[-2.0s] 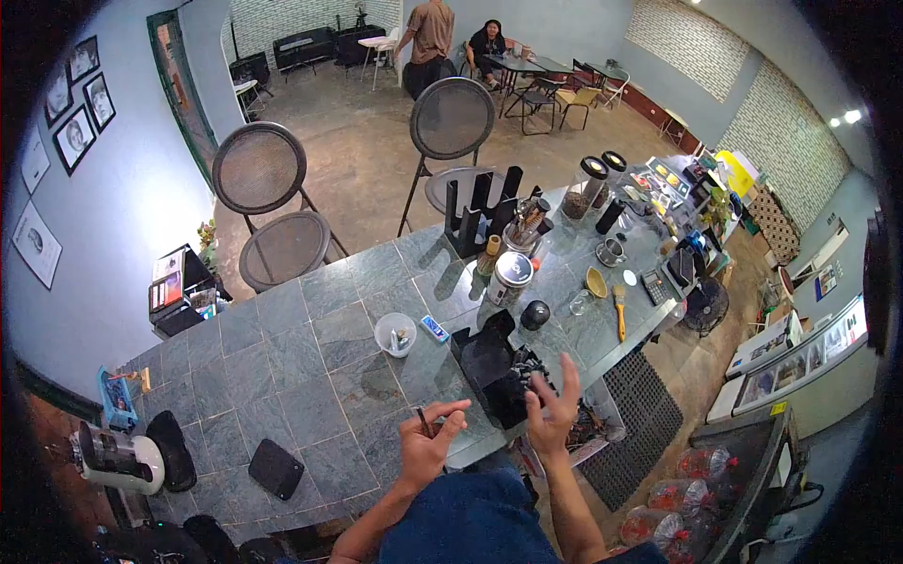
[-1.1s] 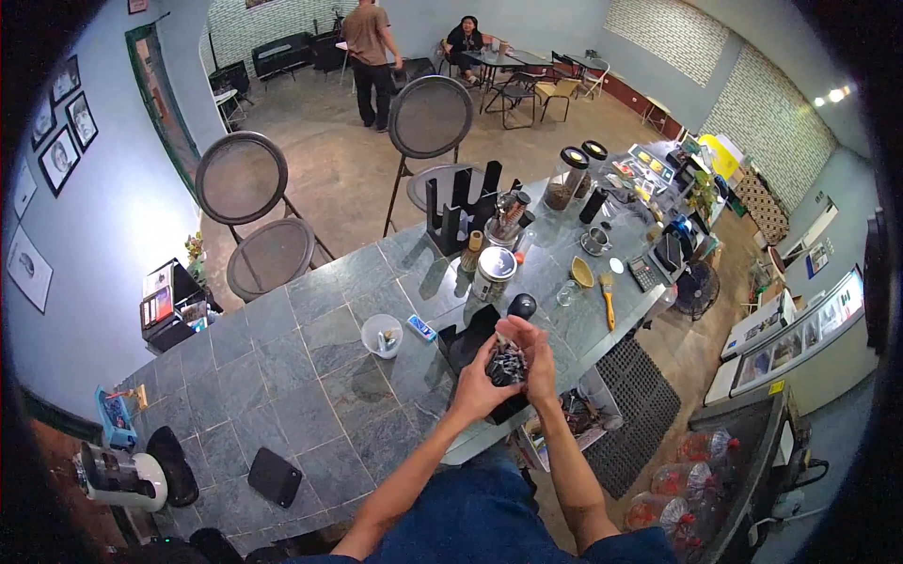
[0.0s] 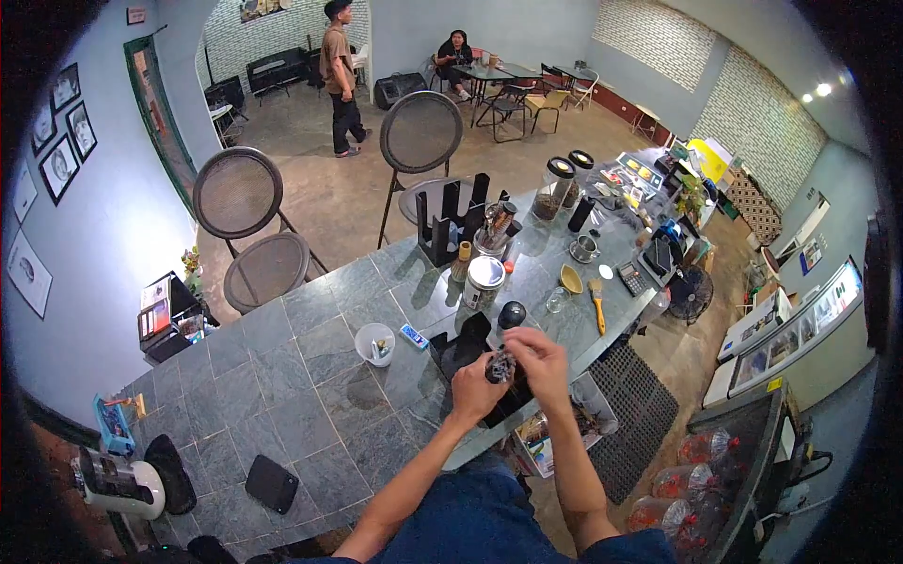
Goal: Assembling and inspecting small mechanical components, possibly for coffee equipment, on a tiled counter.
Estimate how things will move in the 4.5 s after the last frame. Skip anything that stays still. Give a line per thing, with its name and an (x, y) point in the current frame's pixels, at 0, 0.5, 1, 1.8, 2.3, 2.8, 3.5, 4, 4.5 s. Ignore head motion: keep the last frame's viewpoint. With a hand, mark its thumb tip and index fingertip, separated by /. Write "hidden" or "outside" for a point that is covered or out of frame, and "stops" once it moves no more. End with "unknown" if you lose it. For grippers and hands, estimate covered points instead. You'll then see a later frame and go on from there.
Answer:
wrapped black straw: hidden hidden hidden hidden (594, 412) (586, 380) (528, 376) hidden hidden
left hand: (511, 371)/(500, 355) (508, 370)/(499, 356) (508, 382)/(506, 351) (495, 389)/(486, 366) (494, 385)/(492, 366) (497, 373)/(496, 361) (508, 371)/(501, 360) (504, 395)/(511, 350) (494, 387)/(495, 367)
right hand: (513, 344)/(508, 336) (564, 365)/(574, 357) (515, 382)/(518, 368) (579, 439)/(583, 434) (615, 410)/(620, 406) (595, 374)/(611, 359) (549, 371)/(563, 365) (504, 391)/(509, 377) (583, 416)/(584, 413)

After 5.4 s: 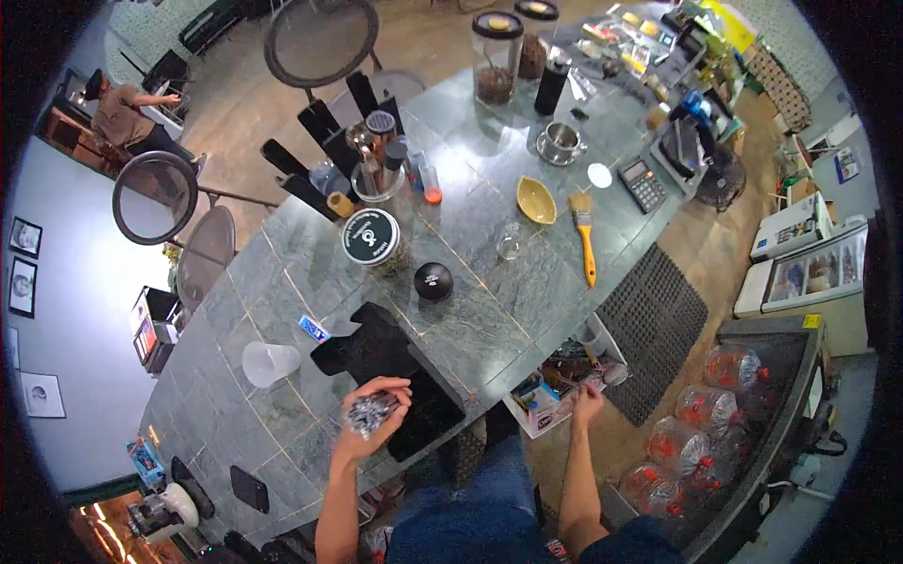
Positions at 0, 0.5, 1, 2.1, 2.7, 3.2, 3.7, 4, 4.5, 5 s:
bundle of wrapped black straws: (371, 413) (385, 381) (402, 366) (373, 392) (357, 423) (363, 414) (390, 369) (394, 370) (404, 374) (403, 380)
wrapped black straw: (567, 395) (523, 429) (420, 441) hidden hidden hidden hidden hidden hidden hidden
wrapped black straw: hidden hidden hidden hidden hidden (578, 374) (460, 372) (425, 382) hidden hidden
left hand: (407, 408)/(407, 385) (409, 387)/(409, 371) (421, 378)/(417, 361) (404, 398)/(404, 372) (394, 412)/(389, 394) (398, 404)/(396, 385) (418, 384)/(415, 365) (416, 395)/(417, 363) (423, 387)/(421, 374) (424, 399)/(417, 373)
right hand: (580, 384)/(581, 383) (587, 417)/(597, 405) (463, 438)/(467, 439) (540, 385)/(542, 373) (556, 387)/(559, 378) (598, 383)/(612, 375) (429, 403)/(437, 394) (412, 401)/(418, 395) (426, 416)/(421, 389) (410, 441)/(386, 413)

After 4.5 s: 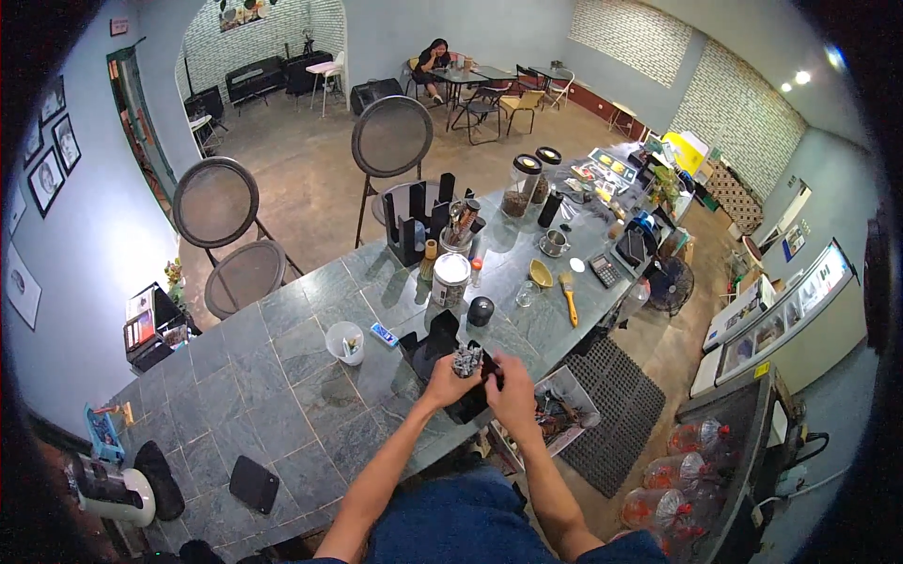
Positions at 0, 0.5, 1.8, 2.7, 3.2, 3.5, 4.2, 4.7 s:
bundle of wrapped black straws: (467, 362) (469, 363) (454, 379) (454, 382) (441, 380) (453, 367) (467, 367) (444, 379)
wrapped black straw: hidden hidden hidden hidden (579, 385) (517, 369) hidden hidden
left hand: (481, 371)/(478, 364) (483, 377)/(479, 360) (475, 382)/(470, 377) (469, 380)/(459, 378) (466, 380)/(464, 376) (476, 371)/(470, 367) (483, 379)/(480, 356) (465, 381)/(463, 364)
right hand: (489, 381)/(491, 357) (488, 384)/(483, 349) (546, 368)/(544, 362) (559, 438)/(556, 441) (605, 380)/(613, 377) (525, 374)/(544, 366) (492, 378)/(490, 363) (550, 413)/(551, 407)

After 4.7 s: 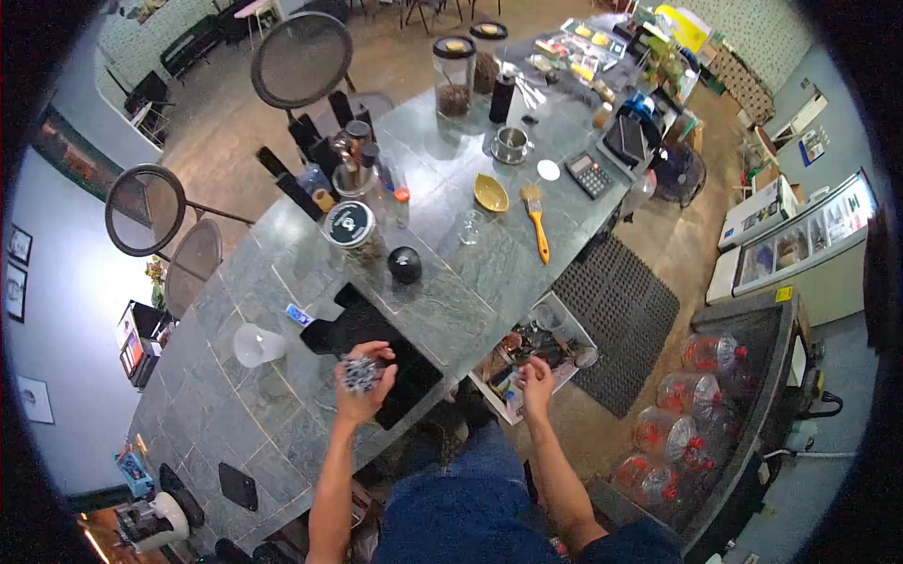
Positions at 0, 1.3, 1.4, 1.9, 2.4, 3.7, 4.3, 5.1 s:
bundle of wrapped black straws: (363, 372) (365, 373) (371, 366) (386, 339) (384, 351) (355, 366) (350, 392) (376, 366)
wrapped black straw: hidden (510, 392) (501, 380) (410, 374) hidden hidden hidden hidden
left hand: (390, 370)/(383, 349) (395, 367)/(389, 353) (399, 364)/(392, 351) (410, 351)/(403, 345) (404, 368)/(397, 330) (389, 375)/(384, 351) (386, 379)/(380, 375) (397, 367)/(396, 360)
right hand: (529, 365)/(531, 356) (521, 376)/(542, 336) (504, 380)/(528, 333) (418, 379)/(437, 365) (421, 388)/(399, 369) (403, 396)/(373, 367) (532, 364)/(543, 365) (559, 350)/(569, 341)

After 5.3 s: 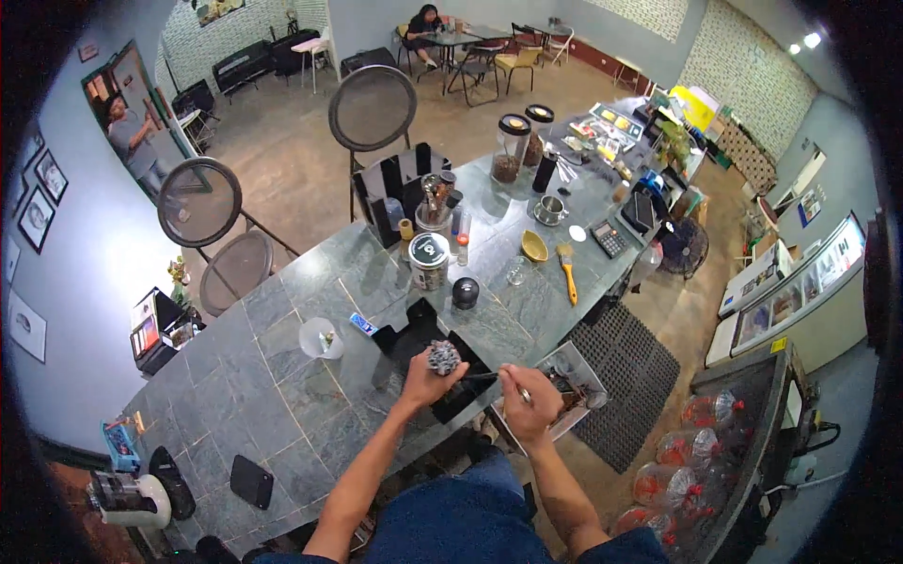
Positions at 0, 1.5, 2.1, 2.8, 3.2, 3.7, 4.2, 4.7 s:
bundle of wrapped black straws: (443, 358) (431, 364) (418, 384) (422, 383) (425, 379) (444, 359) (451, 353) (452, 352)
wrapped black straw: hidden hidden hidden hidden (548, 404) (503, 363) (497, 365) (510, 369)
left hand: (463, 366)/(455, 363) (453, 377)/(455, 354) (441, 385)/(427, 357) (445, 381)/(430, 356) (451, 379)/(448, 354) (460, 372)/(458, 354) (465, 367)/(453, 357) (466, 366)/(456, 356)
right hand: (506, 373)/(513, 368) (539, 391)/(539, 377) (552, 412)/(550, 414) (578, 407)/(573, 409) (554, 395)/(556, 383) (505, 366)/(540, 329) (500, 375)/(495, 363) (493, 355)/(489, 362)

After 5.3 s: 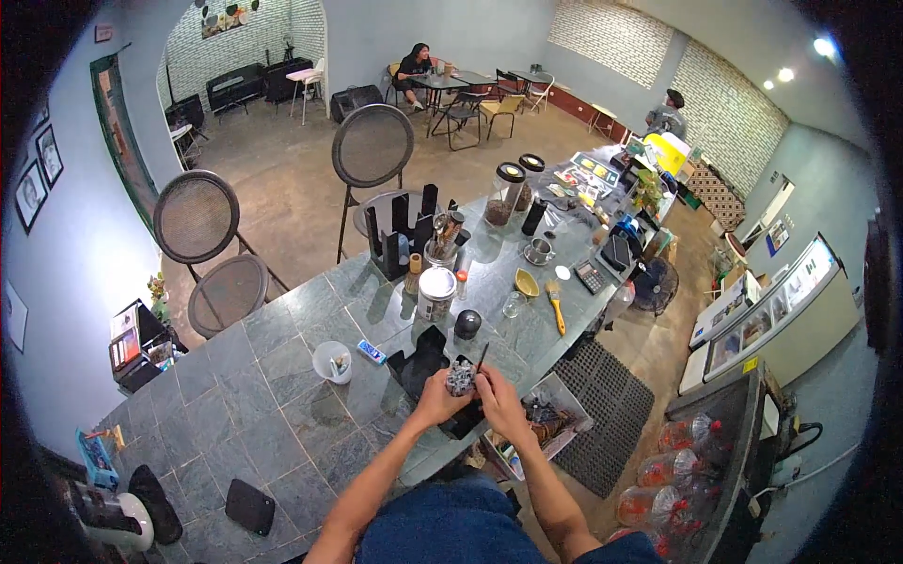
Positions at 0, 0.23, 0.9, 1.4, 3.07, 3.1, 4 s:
bundle of wrapped black straws: (460, 378) (461, 379) (462, 378) (463, 378) (441, 398) (442, 398) (447, 384)
left hand: (473, 392)/(465, 376) (473, 393)/(463, 379) (477, 396)/(467, 380) (472, 395)/(464, 376) (460, 400)/(446, 382) (461, 399)/(447, 382) (464, 392)/(458, 383)
right hand: (478, 378)/(477, 368) (482, 378)/(483, 360) (478, 388)/(483, 382) (478, 394)/(483, 377) (536, 451)/(543, 441) (536, 453)/(542, 445) (591, 387)/(598, 379)

